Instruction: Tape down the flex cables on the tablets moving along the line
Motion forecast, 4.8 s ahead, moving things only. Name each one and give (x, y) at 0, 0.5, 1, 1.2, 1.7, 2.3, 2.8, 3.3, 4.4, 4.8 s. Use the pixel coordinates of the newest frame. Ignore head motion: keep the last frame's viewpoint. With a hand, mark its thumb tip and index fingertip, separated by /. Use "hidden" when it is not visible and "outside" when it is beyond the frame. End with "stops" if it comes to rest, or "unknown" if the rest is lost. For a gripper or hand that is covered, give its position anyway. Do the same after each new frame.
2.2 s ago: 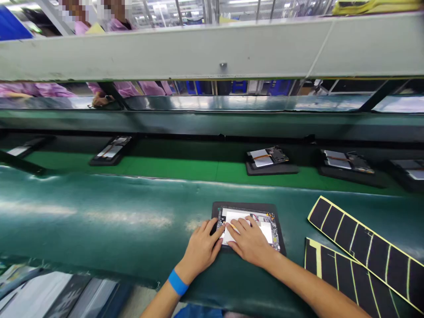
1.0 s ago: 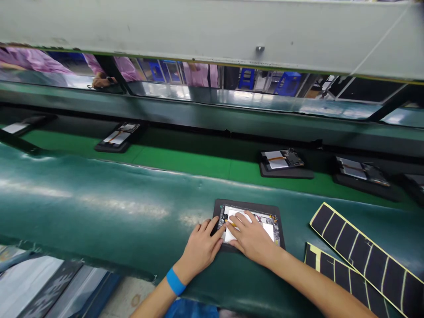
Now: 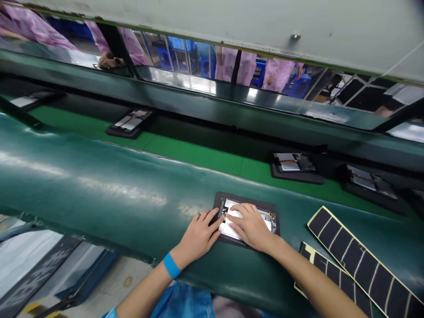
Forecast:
small piece of black tape: hidden hidden hidden hidden hidden (306, 245) (306, 245) (307, 247) (225, 217) (225, 214)
left hand: (218, 230)/(225, 217) (219, 230)/(227, 218) (217, 230)/(225, 220) (228, 237)/(235, 226) outside/(304, 300) (303, 301)/(310, 271) (303, 296)/(309, 267) (302, 297)/(308, 268) (218, 241)/(222, 236) (222, 236)/(226, 221)
right hand: (231, 224)/(225, 217) (226, 211)/(228, 210) (260, 212)/(258, 214) (305, 229)/(303, 233) (315, 247)/(313, 252) (313, 251)/(312, 253) (312, 251)/(311, 256) (314, 253)/(312, 258) (228, 220)/(227, 222) (228, 214)/(227, 216)

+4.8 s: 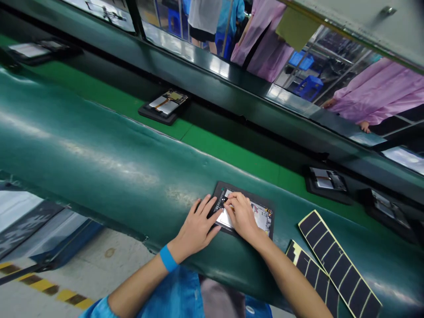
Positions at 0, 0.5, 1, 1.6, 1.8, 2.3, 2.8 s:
open tablet on black foam pad: (242, 213) (242, 213) (242, 214) (274, 156) stops
left hand: (218, 224)/(223, 211) (220, 224)/(226, 207) (221, 215)/(225, 200) (202, 201)/(206, 189) (200, 200)/(204, 189) (201, 193)/(202, 179) (207, 197)/(203, 179)
right hand: (227, 204)/(225, 206) (227, 204)/(225, 205) (233, 233)/(230, 221) (251, 177)/(251, 167) (242, 178)/(243, 169) (243, 176)/(241, 177) (241, 176)/(239, 180)

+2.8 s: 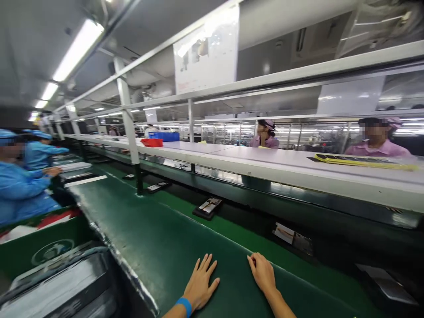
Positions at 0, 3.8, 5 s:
left hand: (219, 279)/(217, 261) (263, 269)/(259, 250) (254, 257)/(255, 257)

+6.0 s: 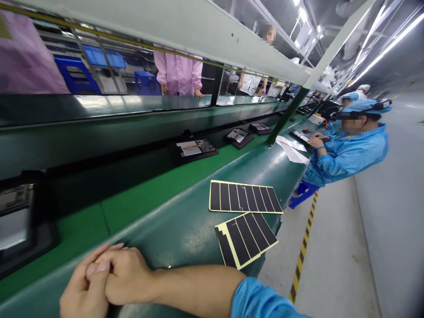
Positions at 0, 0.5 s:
right hand: (88, 276)/(79, 273) (181, 260)/(179, 250)

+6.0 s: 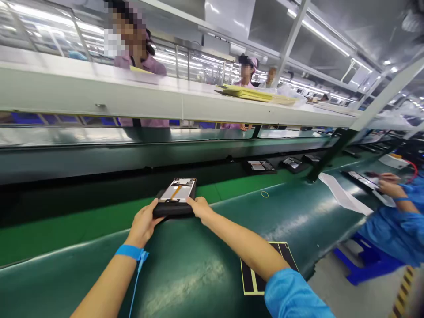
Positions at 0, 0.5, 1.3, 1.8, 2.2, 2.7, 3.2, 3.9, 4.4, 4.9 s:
open tablet on black foam pad: (177, 196) (174, 263) (180, 264) stops
left hand: (158, 201)/(157, 204) (149, 244)/(147, 241) (145, 273)/(146, 277) (152, 280)/(153, 281) (158, 274)/(159, 274) (156, 272)/(155, 283) (154, 277)/(155, 278) (145, 279)/(153, 274) (146, 279)/(153, 274) (149, 275)/(153, 271)

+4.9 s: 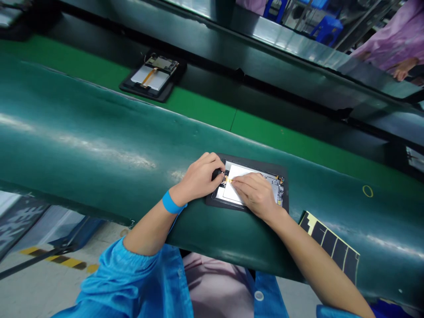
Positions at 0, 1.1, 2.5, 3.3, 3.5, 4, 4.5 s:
left hand: (221, 173)/(224, 173) (223, 176)/(231, 160) (223, 166)/(228, 159) (273, 244)/(281, 235) (280, 262)/(287, 244) (286, 259)/(294, 232) (291, 265)/(295, 229)
right hand: (235, 186)/(228, 186) (231, 192)/(227, 184) (292, 215)/(290, 206) (304, 223)/(301, 222) (297, 217)/(295, 217) (296, 216)/(295, 219) (300, 217)/(296, 221)

